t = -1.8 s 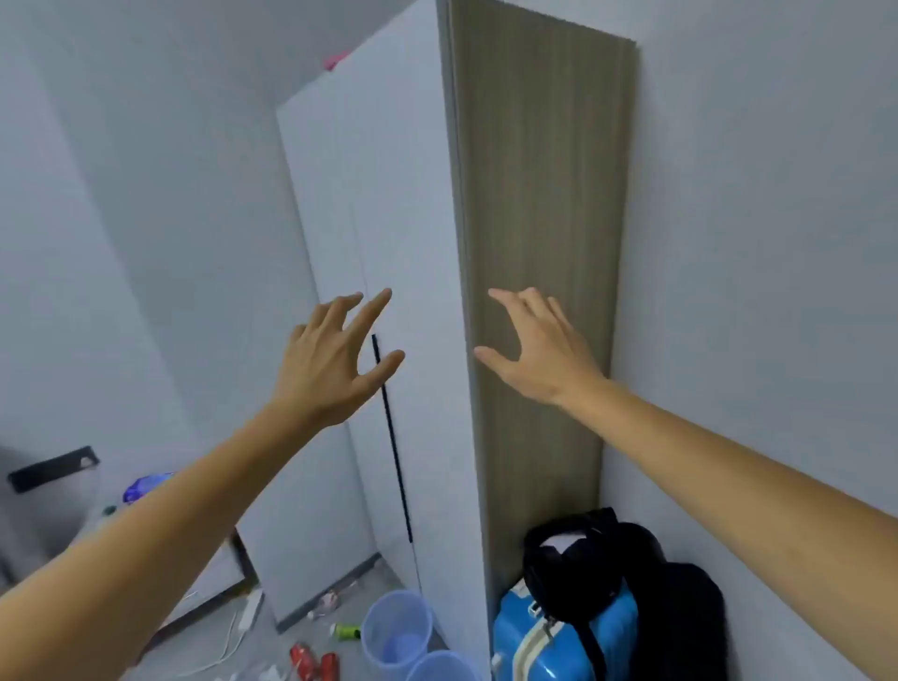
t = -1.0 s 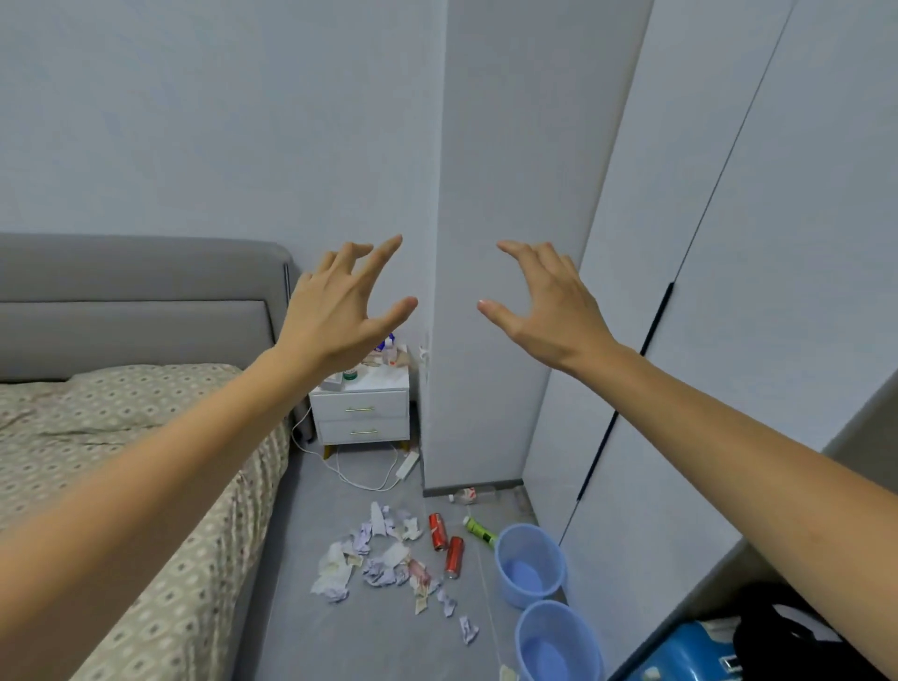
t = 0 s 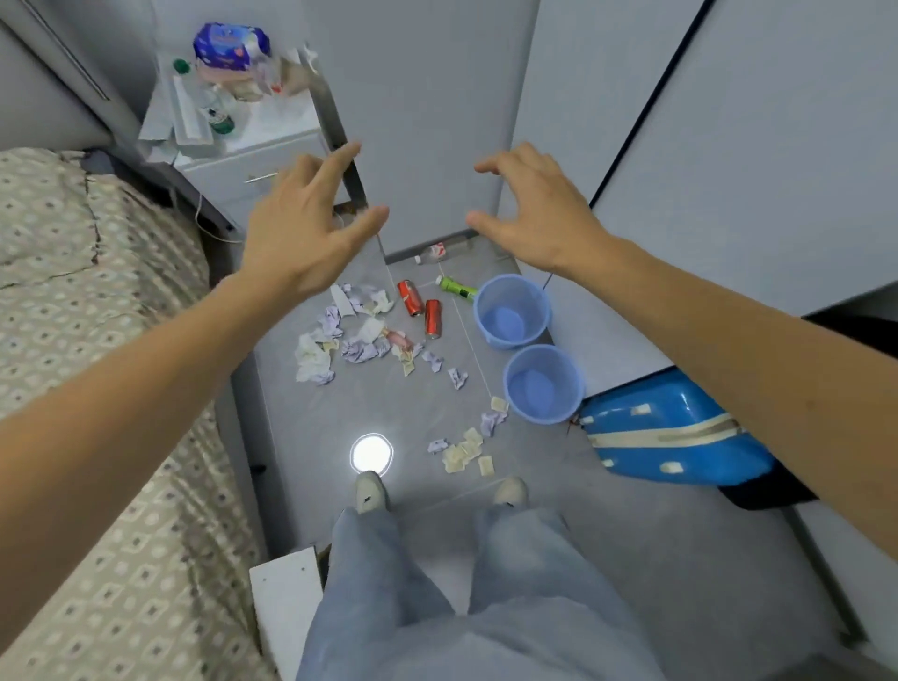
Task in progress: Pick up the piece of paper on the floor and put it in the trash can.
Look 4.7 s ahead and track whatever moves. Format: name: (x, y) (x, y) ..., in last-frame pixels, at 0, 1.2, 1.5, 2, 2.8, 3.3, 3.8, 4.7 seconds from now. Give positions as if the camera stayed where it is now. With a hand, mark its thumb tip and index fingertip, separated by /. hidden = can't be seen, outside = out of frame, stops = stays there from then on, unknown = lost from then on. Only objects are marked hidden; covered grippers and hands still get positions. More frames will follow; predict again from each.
bunch of yellow-white paper packets: (456, 456) (460, 456) (462, 459) (460, 453) (517, 384) (537, 384) stops
paper packets with crumpled note: (483, 428) (478, 433) (476, 437) (473, 450) (540, 410) (555, 391) (535, 397) (535, 397)
yellow-white paper packet: hidden hidden hidden (464, 469) (464, 469) (464, 469) (464, 469) (501, 405)
yellow-white paper packet: (485, 465) (485, 465) (485, 465) (485, 465) (485, 465) (485, 465) (485, 465) (521, 424)
left hand: (380, 198)/(351, 134) (464, 465)/(459, 437) (456, 470)/(457, 446) (455, 458)/(455, 448) (514, 393)/(511, 387) (539, 390)/(542, 370) (477, 440)/(473, 428) (501, 407)/(494, 410)
right hand: (470, 211)/(483, 167) (484, 439)/(477, 419) (476, 457)/(472, 434) (476, 451)/(473, 445) (537, 415)/(541, 408) (543, 393)/(558, 379) (497, 468)/(502, 455) (519, 428)/(521, 432)

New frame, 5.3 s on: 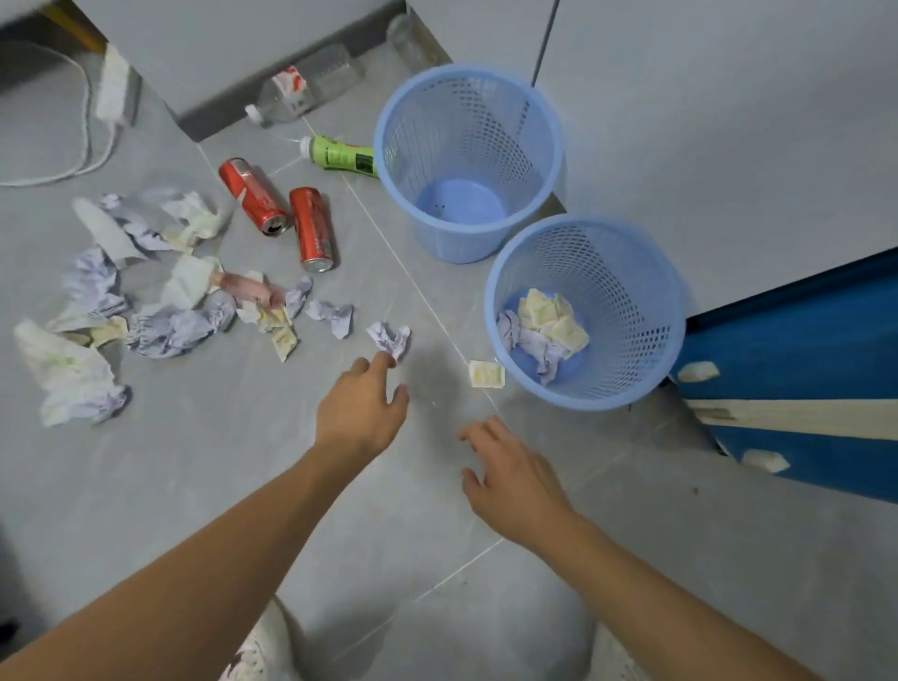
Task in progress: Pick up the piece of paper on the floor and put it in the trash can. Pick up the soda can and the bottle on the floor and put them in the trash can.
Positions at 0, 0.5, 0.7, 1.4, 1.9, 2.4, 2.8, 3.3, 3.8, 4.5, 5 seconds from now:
dented red soda can: (254, 195) (254, 195) (254, 195) (254, 195) (254, 195) (254, 195) (254, 195) (254, 195) (260, 204) (289, 123) (440, 140)
red soda can: (312, 229) (312, 229) (312, 229) (312, 229) (312, 229) (312, 229) (312, 229) (312, 229) (309, 228) (363, 185) (486, 177)
yellow-white paper packet: (487, 374) (480, 371) (493, 405) (599, 298) hidden hidden hidden hidden hidden hidden hidden
crumpled white note paper: (389, 340) (404, 335) (408, 378) (549, 344) hidden hidden hidden hidden hidden hidden hidden
left hand: (401, 381)/(391, 362) (408, 367)/(413, 339) (414, 392)/(410, 382) (557, 371)/(547, 302) outside outside outside outside (196, 172)/(226, 147) (210, 94)/(227, 58) (410, 104)/(412, 78)
right hand: (466, 468)/(459, 443) (491, 398)/(479, 372) (503, 433)/(490, 419) (623, 327)/(633, 285) (272, 586)/(210, 589) outside outside (60, 148)/(58, 146) (259, 234)/(294, 221) (274, 165)/(318, 165) (457, 151)/(502, 163)

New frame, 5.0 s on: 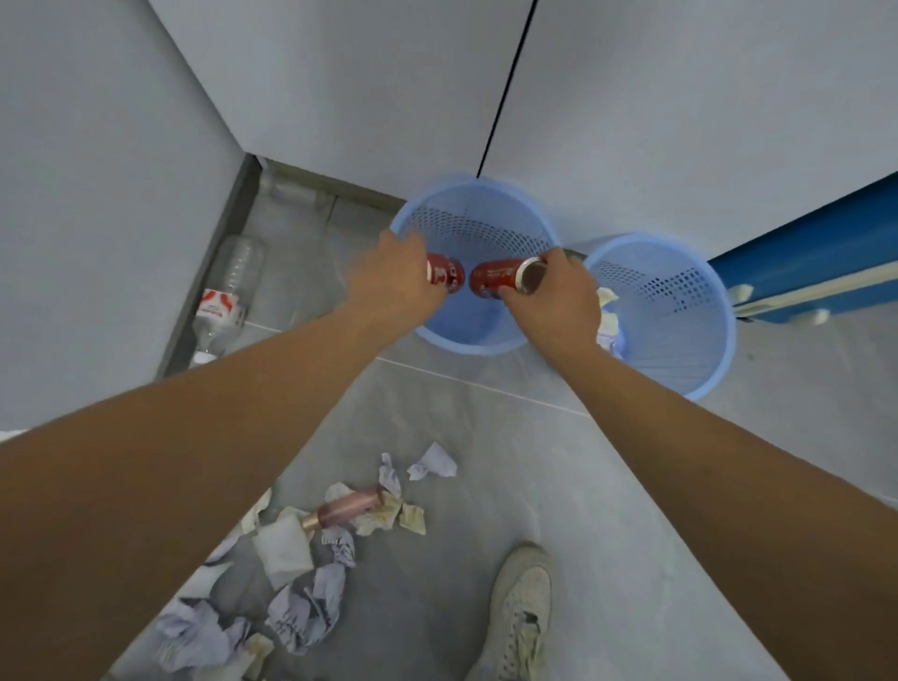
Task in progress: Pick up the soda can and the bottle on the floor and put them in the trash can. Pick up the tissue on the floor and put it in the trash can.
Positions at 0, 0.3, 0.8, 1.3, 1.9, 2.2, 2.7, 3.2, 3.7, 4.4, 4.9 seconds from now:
dented red soda can: (441, 272) (442, 308) stops
red soda can: (507, 277) (488, 297) (492, 316) stops
green drink bottle: (329, 325) (329, 325) (329, 325) (329, 325) (334, 317) (352, 245) (445, 271) (463, 303) stops
small pink bottle: (345, 507) (345, 507) (345, 507) (331, 509) (468, 416) (530, 254) (471, 277) stops
crumpled pale lilac paper: (434, 462) (434, 462) (434, 462) (434, 462) (434, 462) (434, 462) (434, 462) (434, 462) (424, 498) (460, 513) (723, 303)
folded white tissue: (282, 549) (282, 549) (282, 549) (282, 549) (282, 549) (282, 549) (282, 549) (282, 549) (289, 532) (301, 552) (676, 293)
left hand: (444, 281)/(417, 254) (438, 308)/(427, 269) (303, 521)/(294, 503) (203, 495)/(191, 464) (330, 351)/(309, 337) (340, 289)/(332, 241) (450, 267)/(441, 236) (328, 570)/(307, 517) (301, 614)/(312, 535) (312, 559)/(310, 554) (718, 316)/(681, 290)
right hand: (504, 287)/(538, 268) (492, 302)/(521, 271) (397, 563)/(400, 540) (341, 532)/(338, 517) (432, 435)/(455, 405) (513, 260)/(540, 237) (497, 292)/(496, 281) (422, 545)/(434, 478) (389, 553)/(391, 507) (448, 522)/(450, 518) (708, 317)/(726, 291)

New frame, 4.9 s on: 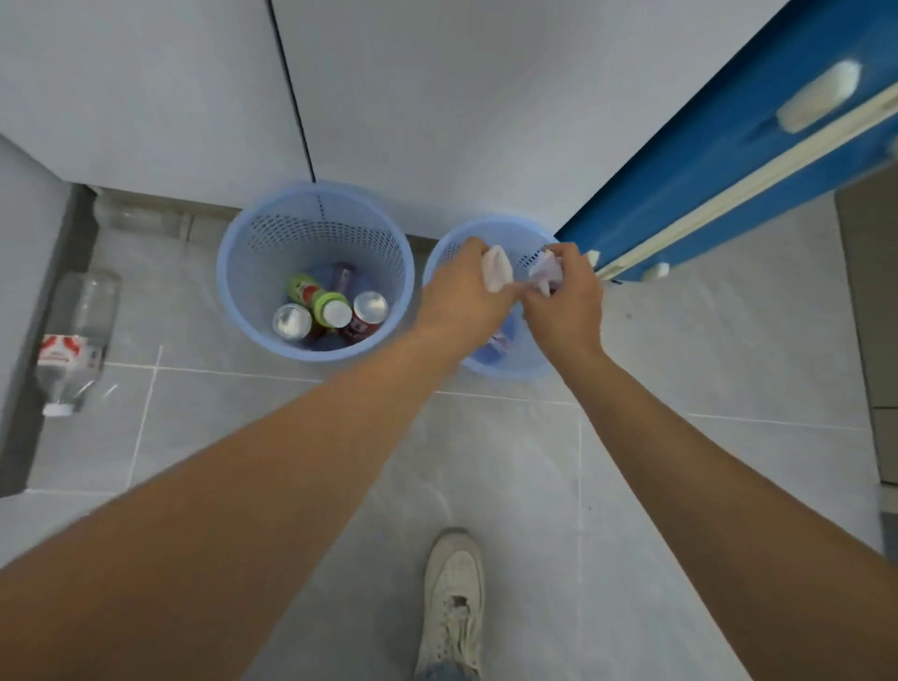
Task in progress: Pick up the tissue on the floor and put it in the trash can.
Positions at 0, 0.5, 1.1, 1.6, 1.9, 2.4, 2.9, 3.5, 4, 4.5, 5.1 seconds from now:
crumpled pale lilac paper: (544, 271) (453, 362) hidden hidden hidden hidden hidden hidden hidden hidden hidden
folded white tissue: (495, 268) (436, 328) hidden hidden hidden hidden hidden hidden hidden hidden hidden
crumpled written paper: hidden hidden (229, 606) (223, 587) (211, 598) (397, 394) (507, 317) hidden hidden hidden hidden
stained tissue with paper scraps: (272, 538) (272, 538) (255, 542) (280, 549) (279, 558) (485, 362) (496, 285) hidden hidden hidden hidden
bunch of crumpled paper and tissue: outside outside outside outside outside outside outside outside outside outside (258, 615)
large crumpled white tissue: outside outside outside outside outside outside outside outside outside outside (348, 550)
small written paper ball: (244, 575) (244, 575) (244, 575) (262, 565) (243, 587) hidden hidden (260, 574) stops
left hand: (521, 285)/(493, 265) (200, 619)/(189, 609) (254, 624)/(194, 578) (225, 604)/(212, 588) (208, 611)/(197, 608) (396, 419)/(379, 403) (500, 323)/(476, 269) outside outside outside outside/(273, 601)
right hand: (527, 286)/(540, 260) (346, 560)/(336, 519) (259, 592)/(232, 529) (284, 570)/(273, 558) (283, 563)/(279, 558) (488, 390)/(487, 361) (541, 334)/(532, 292) outside outside outside (361, 551)/(354, 558)

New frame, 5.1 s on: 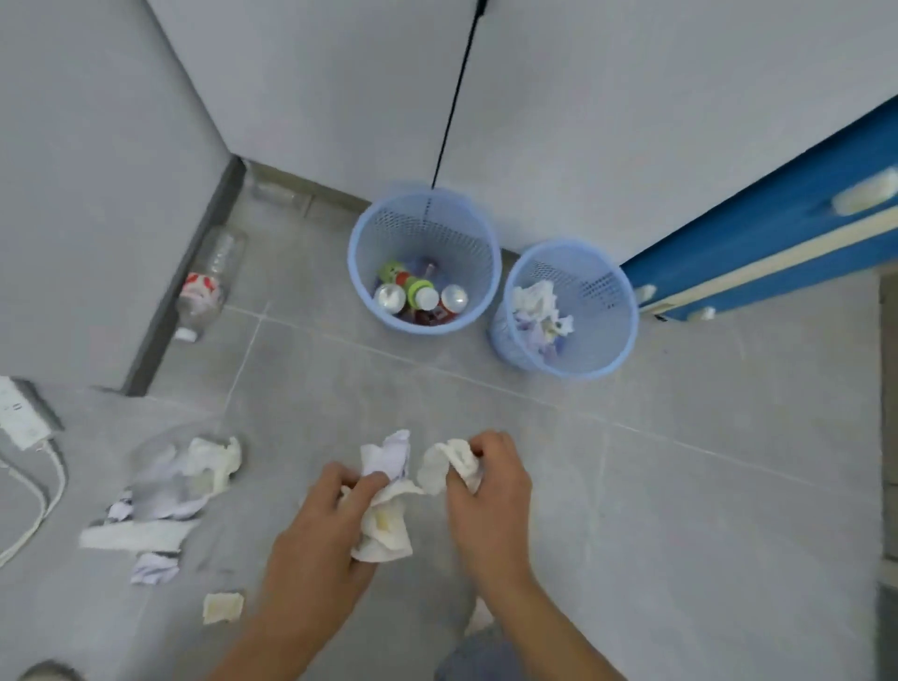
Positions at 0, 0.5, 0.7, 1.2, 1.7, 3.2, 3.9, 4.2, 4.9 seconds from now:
bunch of crumpled paper and tissue: (383, 494) (564, 278) (576, 309) hidden hidden hidden hidden hidden hidden
large crumpled white tissue: (450, 465) (594, 291) (580, 322) hidden hidden hidden hidden hidden hidden
small written paper ball: (316, 506) (316, 506) (316, 506) (316, 506) (332, 514) hidden hidden hidden hidden
yellow-white paper packet: (222, 608) (222, 608) (222, 608) (222, 608) (245, 591) hidden hidden hidden hidden
long white tissue with crumpled paper: (137, 536) (137, 536) (137, 536) (137, 536) (137, 536) (137, 536) (134, 533) (150, 517) (194, 530)
clear plastic wrapper with tissue: (189, 470) (189, 470) (189, 470) (189, 470) (189, 470) (189, 470) (182, 476) (192, 466) (272, 424)
left hand: (382, 558)/(394, 488) (594, 320)/(571, 269) (558, 343)/(541, 307) (243, 633)/(205, 614) (244, 593)/(240, 591) (208, 602)/(170, 580) (183, 512)/(102, 543) (192, 505)/(145, 513) (208, 536)/(194, 537)
right hand: (456, 470)/(460, 467) (596, 312)/(611, 283) (596, 338)/(600, 315) (316, 575)/(304, 523) (338, 523)/(325, 518) (323, 501)/(297, 475) (229, 483)/(143, 463) (217, 463)/(170, 456) (267, 422)/(265, 418)

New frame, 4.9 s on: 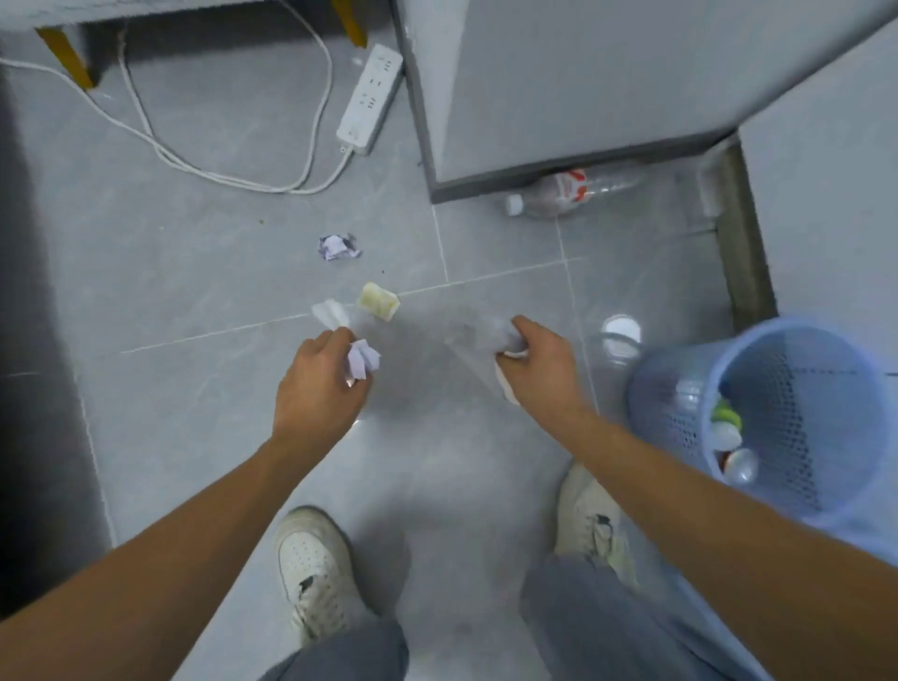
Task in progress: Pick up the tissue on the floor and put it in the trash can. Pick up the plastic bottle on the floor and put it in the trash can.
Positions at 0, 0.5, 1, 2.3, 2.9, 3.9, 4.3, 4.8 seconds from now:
long white tissue with crumpled paper: (349, 343) (869, 631) (861, 606) hidden (812, 617) (812, 617) hidden hidden
clear plastic wrapper with tissue: (488, 351) (879, 657) (852, 631) hidden (824, 594) (824, 594) hidden hidden
small crumpled paper ball: (338, 247) (338, 247) hidden (348, 252) (694, 568) hidden hidden hidden
yellow-white paper packet: (377, 300) (377, 300) hidden (370, 304) (822, 619) outside hidden hidden
left hand: (361, 368)/(354, 357) outside outside/(891, 644) (343, 286)/(360, 262) (726, 582)/(720, 579) (737, 256)/(719, 209) (661, 165)/(655, 130) (583, 213)/(600, 161)
right hand: (503, 354)/(513, 354) outside outside (385, 354)/(365, 316) (776, 607)/(808, 619) (849, 442)/(875, 412) (744, 244)/(741, 219) (686, 204)/(723, 171)

